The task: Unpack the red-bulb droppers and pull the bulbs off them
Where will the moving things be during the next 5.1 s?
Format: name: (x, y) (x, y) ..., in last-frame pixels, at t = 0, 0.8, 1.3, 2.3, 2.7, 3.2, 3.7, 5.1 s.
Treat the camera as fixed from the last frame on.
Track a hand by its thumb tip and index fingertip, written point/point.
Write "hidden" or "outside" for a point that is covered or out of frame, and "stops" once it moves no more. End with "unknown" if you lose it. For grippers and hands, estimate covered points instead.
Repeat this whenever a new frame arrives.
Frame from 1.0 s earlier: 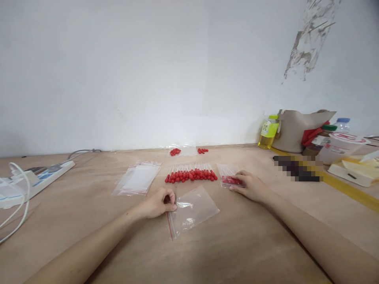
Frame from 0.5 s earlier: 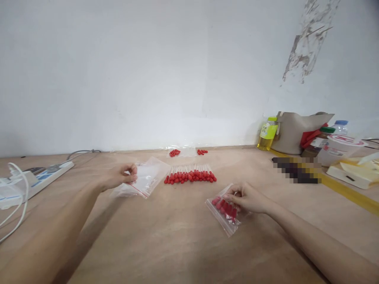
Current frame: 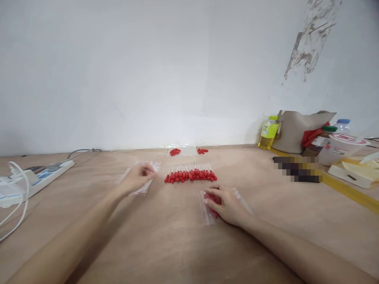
clear zip bag: (222, 206) (208, 207) (207, 210) (202, 211) (202, 213) (204, 211) (202, 209) (205, 207)
bunch of red-bulb droppers: (214, 208) (201, 210) (203, 212) (199, 209) (196, 210) (198, 211) (200, 212) (189, 209)
left hand: (161, 176)/(157, 176) (199, 212)/(195, 201) (198, 207)/(191, 205) (195, 199)/(187, 208) (190, 198)/(184, 202) (189, 202)/(191, 200) (187, 207)/(190, 207) (175, 202)/(177, 200)
right hand: (206, 200)/(204, 191) (208, 214)/(202, 197) (202, 202)/(189, 199) (194, 196)/(190, 202) (194, 198)/(193, 204) (202, 192)/(205, 192) (215, 210)/(216, 204) (215, 211)/(218, 201)

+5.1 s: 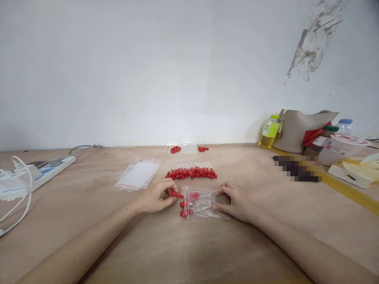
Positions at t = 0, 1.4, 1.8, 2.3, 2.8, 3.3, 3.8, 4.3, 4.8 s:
clear zip bag: (204, 204) (204, 206) (203, 206) (203, 206) (203, 206) (203, 206) (203, 205) (203, 206) (211, 228)
bunch of red-bulb droppers: (189, 205) (153, 204) (158, 164) (167, 169) (168, 169) (169, 169) (169, 172) stops
pair of red-bulb droppers: (198, 196) (198, 200) (198, 200) (199, 199) (198, 199) (198, 200) (199, 200) (198, 200) (205, 221)
left hand: (175, 198)/(177, 196) (149, 208)/(150, 199) (161, 168)/(155, 165) (171, 165)/(165, 168) (171, 168)/(165, 166) (174, 166)/(168, 167) (168, 163)/(165, 165) (167, 158)/(167, 164) (203, 210)/(219, 200)
right hand: (215, 207)/(218, 198) (215, 208)/(217, 198) (215, 207)/(218, 199) (215, 207)/(218, 198) (215, 207)/(217, 199) (215, 208)/(218, 198) (215, 208)/(217, 198) (215, 208)/(218, 198) (224, 201)/(218, 201)

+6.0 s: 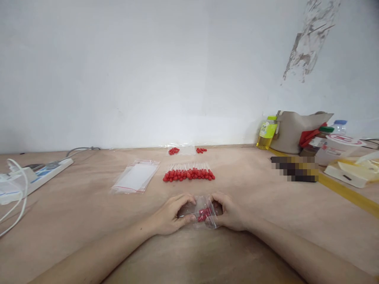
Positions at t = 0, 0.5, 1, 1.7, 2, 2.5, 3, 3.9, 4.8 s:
clear zip bag: (198, 211) (197, 211) (196, 211) (193, 210) (194, 212) (152, 175) (140, 176) (131, 178) (131, 178)
pair of red-bulb droppers: (201, 215) (208, 207) (240, 168) (214, 172) stops
red rubber bulb: hidden hidden hidden hidden hidden hidden hidden (172, 179) (187, 194)
clear glass dropper tube: hidden hidden hidden hidden hidden hidden hidden (185, 172) (197, 194)
left hand: (196, 218)/(197, 206) (195, 220)/(204, 202) (192, 227)/(200, 209) (192, 227)/(200, 208) (189, 201)/(185, 195) (153, 166)/(150, 169) (150, 167)/(147, 163) (171, 183)/(173, 182) (188, 194)/(187, 195)
right hand: (208, 222)/(210, 211) (211, 209)/(211, 203) (248, 163)/(244, 160) (216, 178)/(211, 173) (215, 179)/(215, 170) (221, 171)/(218, 169) (219, 171)/(218, 171) (216, 176)/(215, 170) (195, 195)/(193, 196)

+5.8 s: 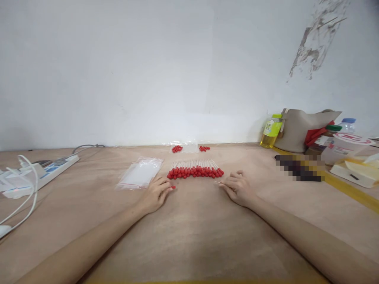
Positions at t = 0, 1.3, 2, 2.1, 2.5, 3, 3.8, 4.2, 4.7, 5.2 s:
red rubber bulb: (172, 187) (149, 177) stops
clear glass dropper tube: (220, 184) (202, 186) stops
red rubber bulb: hidden hidden (172, 172) (172, 173) (173, 174) (191, 182) (192, 192) (171, 174) (143, 174) hidden
clear glass dropper tube: hidden hidden hidden hidden (178, 164) (205, 182) (203, 192) (208, 180) (205, 184) (205, 186)
left hand: (175, 189)/(177, 192) (152, 177)/(148, 173) (179, 170)/(177, 165) (179, 170)/(178, 165) (175, 169)/(178, 169) (185, 185)/(191, 182) (192, 192)/(192, 195) (170, 176)/(174, 173) (148, 171)/(144, 169) (165, 171)/(163, 168)
right hand: (218, 185)/(217, 188) (199, 195)/(199, 186) (212, 173)/(210, 183) (211, 174)/(209, 183) (210, 175)/(208, 183) (204, 186)/(203, 170) (205, 191)/(202, 193) (215, 181)/(210, 180) (209, 183)/(207, 184) (207, 182)/(205, 181)

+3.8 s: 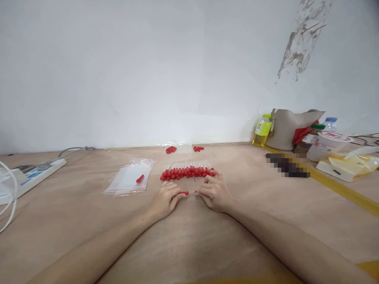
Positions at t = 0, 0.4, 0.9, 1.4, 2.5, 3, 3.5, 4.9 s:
red rubber bulb: (185, 193) (163, 176) (135, 177) hidden (136, 179) stops
clear glass dropper tube: (196, 193) (201, 181) (199, 185) (198, 187) hidden hidden hidden hidden
red rubber bulb: hidden hidden hidden hidden (184, 187) (187, 193) (186, 194) (139, 176)
left hand: (185, 193)/(185, 197) (162, 178)/(167, 175) (140, 174)/(136, 172) (157, 174)/(156, 171) (182, 189)/(183, 184) (187, 193)/(185, 196) (183, 193)/(182, 199) (175, 176)/(175, 173)
right hand: (198, 192)/(196, 194) (208, 181)/(203, 181) (203, 184)/(200, 185) (200, 183)/(199, 182) (197, 190)/(194, 184) (198, 193)/(196, 193) (201, 193)/(201, 196) (196, 188)/(202, 187)

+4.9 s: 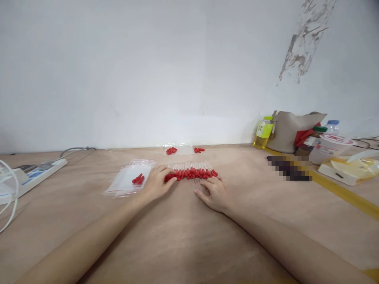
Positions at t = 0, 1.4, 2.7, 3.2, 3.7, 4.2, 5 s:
red rubber bulb: (168, 178) (185, 189) (149, 166) (139, 176) (141, 177) (151, 174) (144, 171)
clear glass dropper tube: (171, 168) (198, 190) (207, 179) (202, 188) stops
left hand: (176, 177)/(175, 175) (179, 190)/(184, 190) (150, 169)/(153, 164) (144, 174)/(139, 173) (151, 175)/(149, 175) (157, 175)/(157, 176) (149, 170)/(146, 172)
right hand: (197, 190)/(202, 189) (199, 192)/(194, 184) (213, 183)/(210, 181) (203, 189)/(202, 187) (199, 199)/(200, 187) stops

